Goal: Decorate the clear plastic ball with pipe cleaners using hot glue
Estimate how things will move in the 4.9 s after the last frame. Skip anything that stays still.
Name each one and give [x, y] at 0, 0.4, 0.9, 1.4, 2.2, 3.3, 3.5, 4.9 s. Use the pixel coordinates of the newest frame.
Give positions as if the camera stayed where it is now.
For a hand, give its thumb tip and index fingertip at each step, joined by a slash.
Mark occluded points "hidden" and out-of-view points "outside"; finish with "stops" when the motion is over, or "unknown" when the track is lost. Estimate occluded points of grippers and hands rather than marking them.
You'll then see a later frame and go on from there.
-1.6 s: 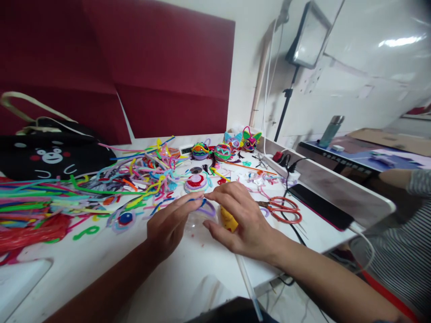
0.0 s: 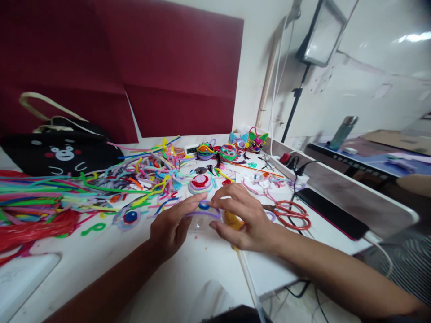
clear plastic ball with purple and blue pipe cleaner trim: [203, 220] [204, 216] [206, 213] [206, 214] [210, 216] [213, 217] [214, 217] [215, 221]
left hand: [191, 216]/[200, 205] [195, 213]/[202, 197] [198, 212]/[200, 195] [196, 212]/[199, 197] [199, 220]/[206, 203] [203, 228]/[216, 216] [203, 227]/[217, 214] [207, 231]/[222, 221]
right hand: [213, 226]/[211, 212] [215, 221]/[211, 211] [217, 221]/[213, 207] [217, 228]/[217, 187] [217, 240]/[211, 189] [221, 239]/[212, 192] [221, 237]/[212, 192] [220, 221]/[215, 193]

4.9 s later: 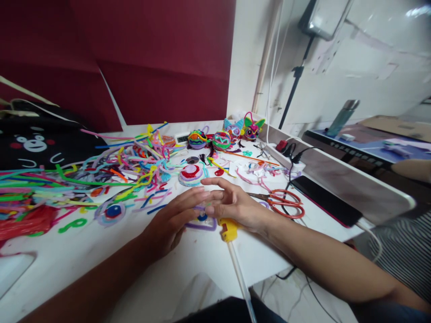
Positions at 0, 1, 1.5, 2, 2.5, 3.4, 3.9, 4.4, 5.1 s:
clear plastic ball with purple and blue pipe cleaner trim: [201, 216] [201, 213] [200, 209] [199, 207] [200, 202] stops
left hand: [191, 228]/[206, 217] [198, 229]/[206, 212] [198, 225]/[205, 195] [197, 223]/[201, 191] [199, 217]/[200, 184] [200, 214]/[203, 185] [199, 215]/[203, 186] [200, 216]/[204, 188] [196, 212]/[205, 187]
right hand: [206, 216]/[202, 184] [208, 216]/[206, 181] [206, 217]/[207, 178] [206, 212]/[208, 177] [208, 207]/[211, 174] [208, 208]/[210, 174] [209, 207]/[209, 174] [205, 212]/[208, 176] [204, 214]/[207, 177]

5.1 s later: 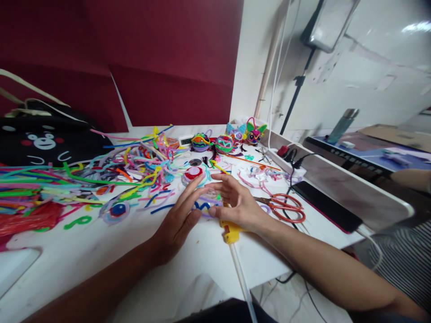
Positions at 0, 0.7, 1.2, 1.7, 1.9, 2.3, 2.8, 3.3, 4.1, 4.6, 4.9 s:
left hand: [201, 212]/[210, 188] [200, 212]/[210, 189] [200, 211]/[208, 188] [200, 211]/[209, 188] [200, 210]/[210, 188] [200, 209]/[211, 188] [201, 209]/[212, 191] [199, 203]/[204, 182] [202, 202]/[203, 188] [196, 197]/[195, 182] [194, 198]/[193, 180]
right hand: [209, 214]/[212, 179] [209, 221]/[210, 180] [205, 228]/[208, 180] [206, 225]/[208, 180] [206, 224]/[208, 180] [204, 228]/[207, 181] [204, 224]/[207, 182] [205, 225]/[208, 181] [212, 222]/[210, 181] [205, 222]/[209, 179] [208, 215]/[211, 178]

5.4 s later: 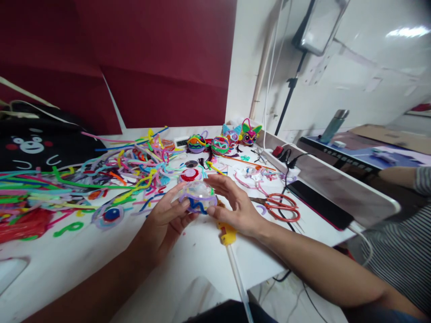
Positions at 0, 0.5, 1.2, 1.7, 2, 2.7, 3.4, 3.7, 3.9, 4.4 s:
left hand: [192, 201]/[189, 182] [190, 199]/[188, 182] [192, 200]/[191, 182] [192, 202]/[190, 181] [192, 203]/[191, 182] [193, 201]/[195, 183] [193, 201]/[194, 183] [193, 202]/[194, 183] [194, 201]/[193, 182] [200, 206]/[191, 185]
right hand: [206, 212]/[207, 180] [208, 208]/[210, 174] [209, 207]/[213, 174] [209, 208]/[214, 173] [210, 208]/[214, 171] [211, 209]/[214, 174] [213, 210]/[214, 173] [216, 203]/[216, 173] [219, 197]/[218, 170] [203, 208]/[206, 175]

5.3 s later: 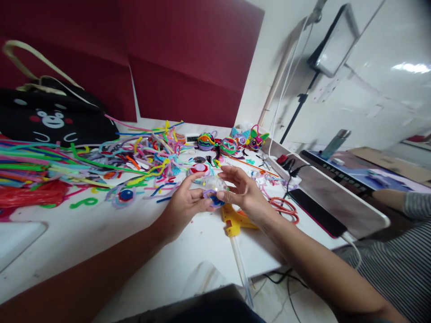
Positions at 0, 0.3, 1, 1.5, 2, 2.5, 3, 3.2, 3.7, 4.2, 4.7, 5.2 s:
left hand: [215, 199]/[206, 174] [214, 197]/[205, 173] [217, 199]/[207, 173] [212, 195]/[206, 175] [211, 193]/[205, 176] [212, 194]/[206, 177] [212, 192]/[204, 177] stops
right hand: [217, 195]/[222, 170] [217, 197]/[221, 173] [215, 193]/[221, 171] [215, 194]/[220, 175] [212, 202]/[220, 175] [214, 200]/[220, 173] [213, 197]/[221, 174] [213, 196]/[222, 173] [213, 194]/[223, 171] [223, 184]/[226, 180] [230, 184]/[230, 195] [231, 194]/[233, 196]

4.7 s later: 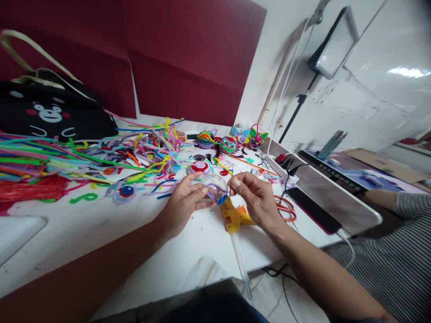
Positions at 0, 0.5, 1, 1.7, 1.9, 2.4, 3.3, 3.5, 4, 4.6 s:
left hand: [211, 187]/[204, 174] [210, 187]/[203, 174] [205, 187]/[203, 174] [201, 186]/[204, 178] [201, 187]/[204, 178] [201, 187]/[205, 179] [201, 186]/[204, 177] stops
right hand: [232, 180]/[231, 191] [233, 190]/[233, 193] [263, 186]/[261, 203] [279, 198]/[272, 211] [273, 206]/[270, 210] [279, 203]/[274, 210] [267, 200]/[267, 196] [265, 194]/[264, 194] [246, 171]/[246, 179] [247, 177]/[247, 175]

